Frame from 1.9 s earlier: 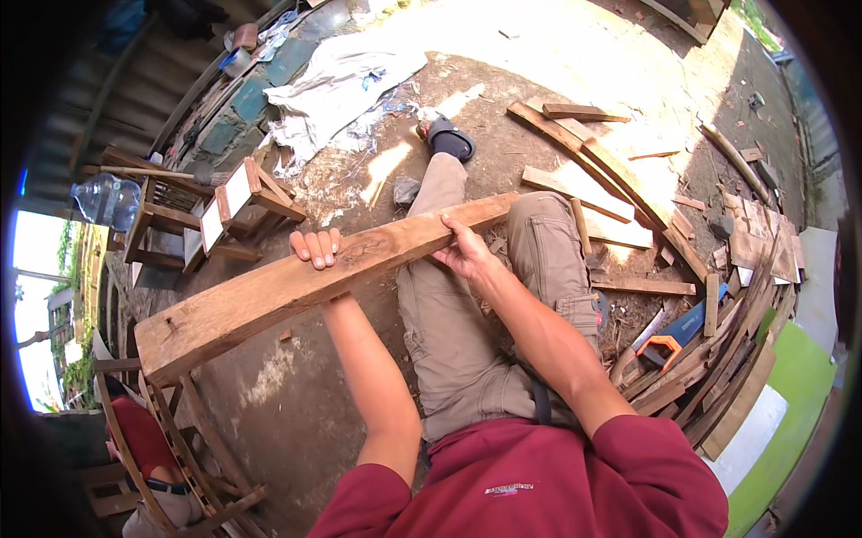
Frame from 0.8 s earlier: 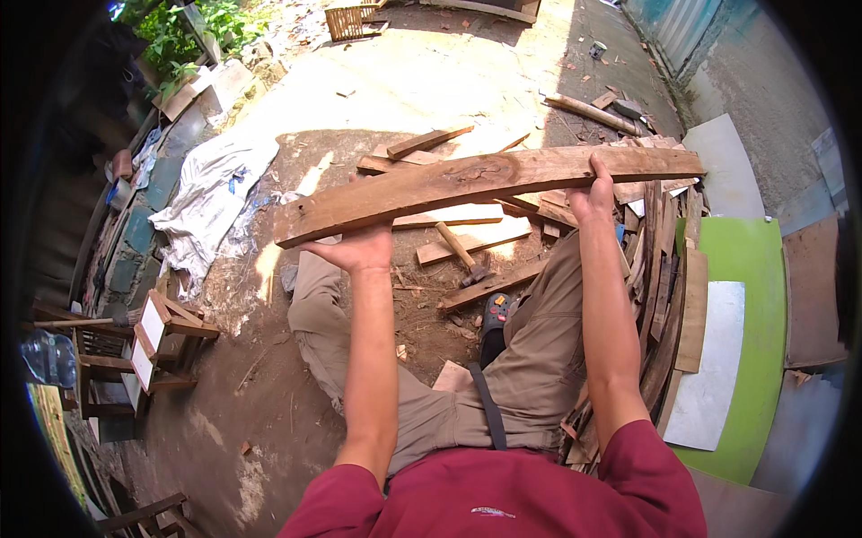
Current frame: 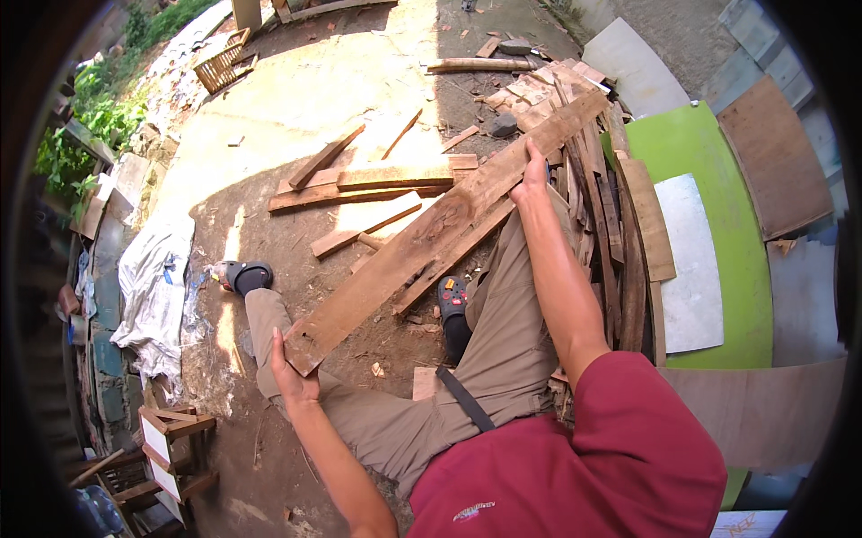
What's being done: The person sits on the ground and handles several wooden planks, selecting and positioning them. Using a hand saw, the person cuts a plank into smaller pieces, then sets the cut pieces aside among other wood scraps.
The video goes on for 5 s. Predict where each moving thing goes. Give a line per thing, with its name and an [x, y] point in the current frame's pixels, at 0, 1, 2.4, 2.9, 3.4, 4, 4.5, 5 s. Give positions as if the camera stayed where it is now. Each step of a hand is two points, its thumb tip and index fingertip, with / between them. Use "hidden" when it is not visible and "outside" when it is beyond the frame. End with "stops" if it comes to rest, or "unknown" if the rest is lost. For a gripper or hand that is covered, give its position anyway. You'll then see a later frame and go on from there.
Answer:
long light-brown wooden plank: [465, 213] [460, 218] [461, 296] [463, 285] [459, 162] [470, 173] stops
dark wooden plank with white streaks: [454, 257] [454, 257] [454, 257] [454, 257] [454, 257] [454, 257] [447, 233] [478, 173]
left hand: [273, 332]/[298, 322] [325, 346]/[321, 350] [318, 350]/[338, 345] [349, 338]/[354, 338] [372, 336]/[379, 337] [384, 346]/[387, 351] [382, 339]/[379, 342] [418, 272]/[373, 246]
right hand: [526, 139]/[509, 141] [506, 135]/[497, 148] [439, 311]/[455, 285] [448, 299]/[461, 274] [439, 162]/[449, 152] [453, 255]/[483, 261] [451, 263]/[462, 260] [412, 278]/[415, 245]

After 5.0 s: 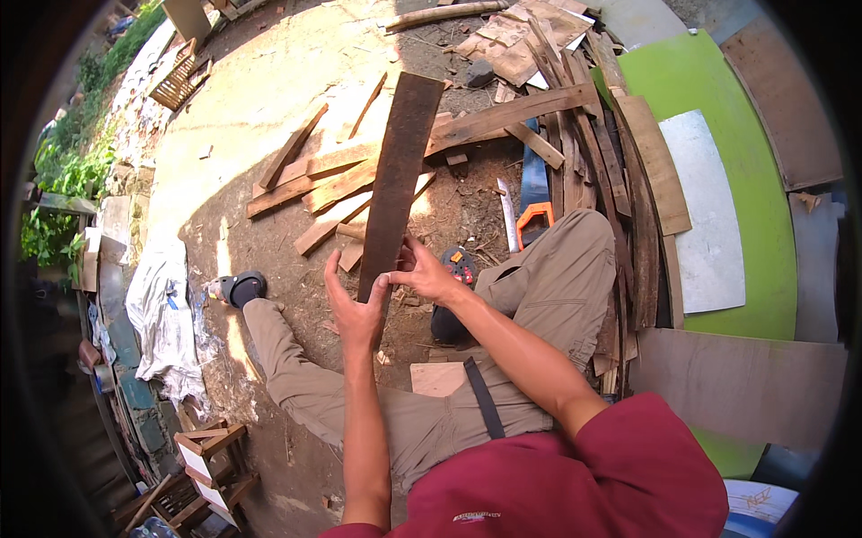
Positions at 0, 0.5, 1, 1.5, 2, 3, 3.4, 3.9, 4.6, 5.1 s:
dark wooden plank with white streaks: [395, 186] [362, 233] [326, 157] [230, 233] [200, 307] [214, 336] [222, 306] [275, 344] [243, 394] [267, 418]
narrow dark wooden batten: hidden hidden [606, 234] [606, 234] [577, 222] [664, 75] [279, 120] [300, 289] [248, 354] [297, 370]
left hand: [386, 275]/[336, 254] [361, 242]/[327, 212] [343, 140]/[299, 127] [190, 232]/[188, 209] [150, 362]/[147, 317] [195, 343]/[215, 276] [197, 310]/[242, 231] [261, 323]/[278, 263] [250, 358]/[255, 315] [267, 341]/[286, 316]
right hand: [386, 276]/[385, 237] [535, 210]/[524, 196] [535, 270]/[554, 270] [536, 274]/[551, 272] [577, 285]/[589, 283] unknown

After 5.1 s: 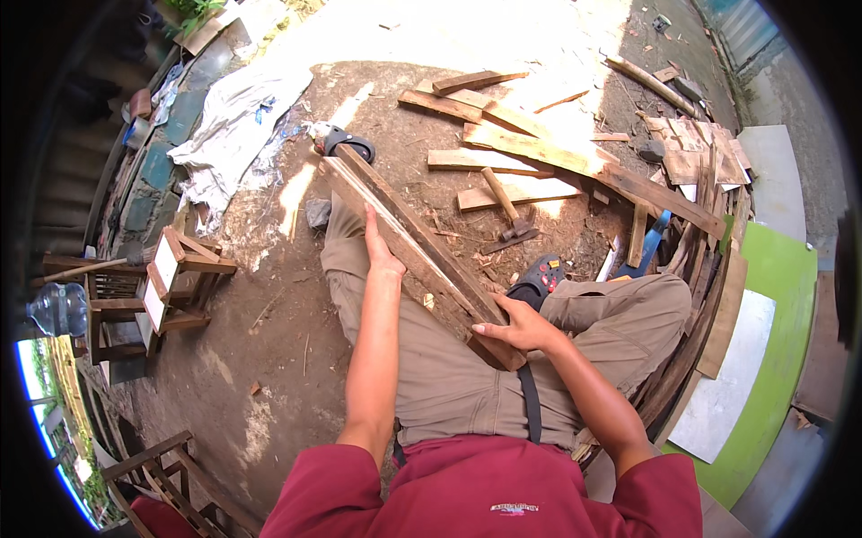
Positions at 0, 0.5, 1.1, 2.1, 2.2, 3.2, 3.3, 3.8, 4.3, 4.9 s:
dark wooden plank with white streaks: [411, 262] [419, 254] [408, 264] [416, 271] [417, 270] [411, 266] [409, 266] [407, 261] [401, 258] [394, 255]
narrow dark wooden batten: [426, 246] [431, 227] [418, 237] [428, 251] [429, 250] [422, 241] [421, 242] [416, 233] [410, 230] [403, 235]
left hand: [366, 204]/[394, 199] [419, 229]/[438, 224] [384, 229]/[412, 211] [383, 232]/[411, 219] [383, 232]/[411, 219] [381, 226]/[403, 216] [381, 227]/[404, 217] [388, 233]/[412, 215] [389, 239]/[406, 207] [385, 252]/[409, 209]
right hand: [479, 328]/[484, 296] [474, 308]/[485, 279] [471, 318]/[479, 282] [528, 279]/[501, 284] [522, 287]/[503, 285] [499, 324]/[501, 292] [498, 324]/[501, 293] [475, 313]/[492, 279] [472, 315]/[488, 287] [457, 290]/[460, 283]

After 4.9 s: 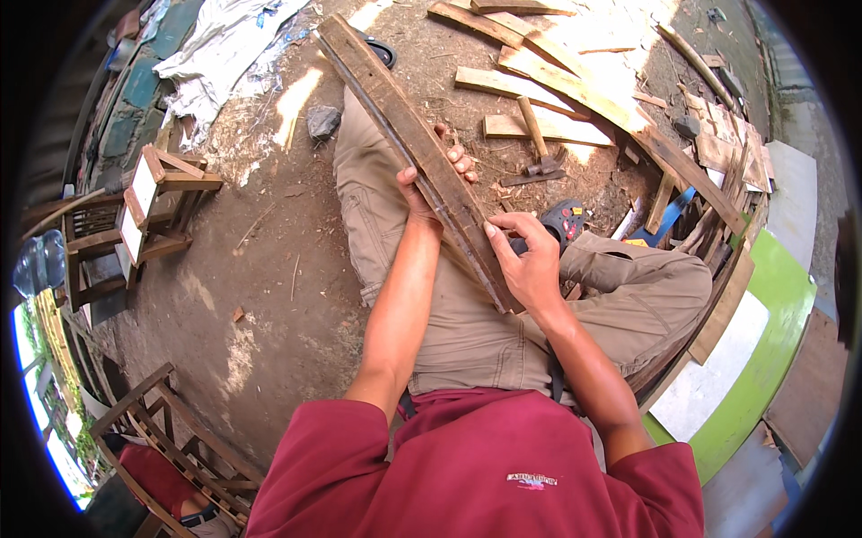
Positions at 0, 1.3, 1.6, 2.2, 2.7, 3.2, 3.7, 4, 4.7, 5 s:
dark wooden plank with white streaks: [420, 178] [444, 188] [438, 185] [445, 167] [431, 167] [409, 152] [431, 140] [438, 143] [438, 125] [446, 137]
narrow dark wooden batten: [431, 155] [461, 163] [459, 163] [470, 140] [456, 136] [431, 115] [445, 108] [458, 103] [467, 82] [473, 93]
left hand: [409, 172]/[441, 126] [422, 151]/[443, 144] [404, 129]/[420, 126] [402, 104]/[420, 92] [395, 118]/[430, 97] [416, 156]/[438, 105] [472, 129]/[454, 108] [501, 141]/[467, 118] [516, 152]/[485, 130] [508, 147]/[479, 133]
right hand: [492, 229]/[496, 221] [522, 228]/[506, 214] [564, 207]/[509, 197] [571, 228]/[543, 192] [561, 266]/[547, 220] [493, 278]/[491, 217] [495, 268]/[510, 214] [513, 265]/[514, 216] [519, 249]/[518, 210] [510, 247]/[512, 220]

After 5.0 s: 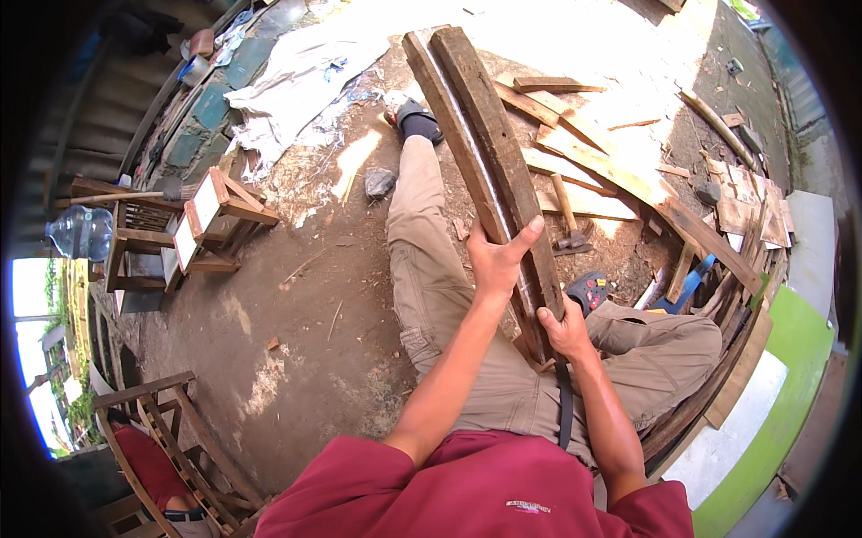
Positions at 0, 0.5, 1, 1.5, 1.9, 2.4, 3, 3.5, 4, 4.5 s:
dark wooden plank with white streaks: [486, 208] [478, 231] [482, 234] [482, 229] [465, 229] [440, 222] [435, 204] [455, 243] [456, 252] [462, 257]
narrow dark wooden batten: [510, 172] [492, 215] [494, 215] [492, 210] [474, 207] [451, 200] [448, 184] [468, 228] [471, 235] [476, 243]
left hand: [535, 219]/[513, 207] [449, 171]/[476, 168] [448, 178]/[473, 173] [453, 183]/[477, 177] [432, 189]/[460, 173] [423, 195]/[441, 176] [463, 206]/[468, 181] [442, 191]/[457, 188] [421, 184]/[442, 186] [422, 185]/[439, 193]
right hand: [535, 308]/[539, 285] [660, 311]/[615, 265] [580, 312]/[607, 284] [588, 320]/[610, 294] [584, 318]/[616, 293] [570, 315]/[595, 287] [519, 304]/[537, 266] [605, 278]/[557, 280] [604, 288]/[538, 286] [608, 284]/[542, 280]

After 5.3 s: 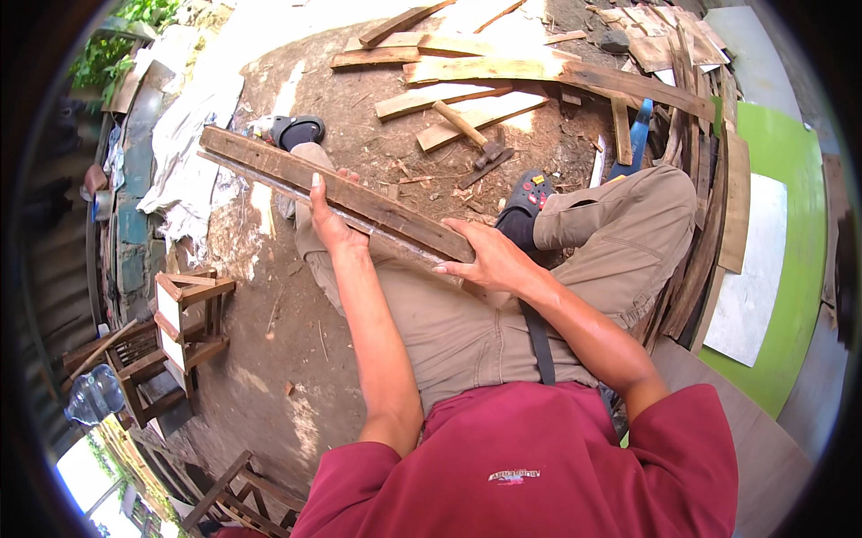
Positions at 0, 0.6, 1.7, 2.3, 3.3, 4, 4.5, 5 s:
dark wooden plank with white streaks: [337, 211] [330, 205] [312, 203] [334, 102] [292, 141] [332, 138] [371, 181] [351, 128]
narrow dark wooden batten: [342, 192] [337, 185] [316, 181] [353, 86] [314, 112] [353, 124] [387, 166] [372, 109]
machete with wooden handle: [598, 167] [598, 167] [598, 167] hidden hidden [526, 38] [446, 119] [530, 49]
left hand: [314, 179]/[328, 171] [327, 181]/[331, 172] [309, 191]/[331, 179] [350, 101]/[349, 86] [279, 141]/[326, 109] [317, 65]/[316, 79] [348, 100]/[357, 109] [340, 114]/[358, 98]
right hand: [442, 271]/[450, 221] [453, 265]/[451, 212] [434, 263]/[439, 217] [715, 161]/[701, 166] [583, 212]/[590, 207] [522, 172]/[528, 158] [441, 281]/[445, 235] [567, 164]/[569, 119]

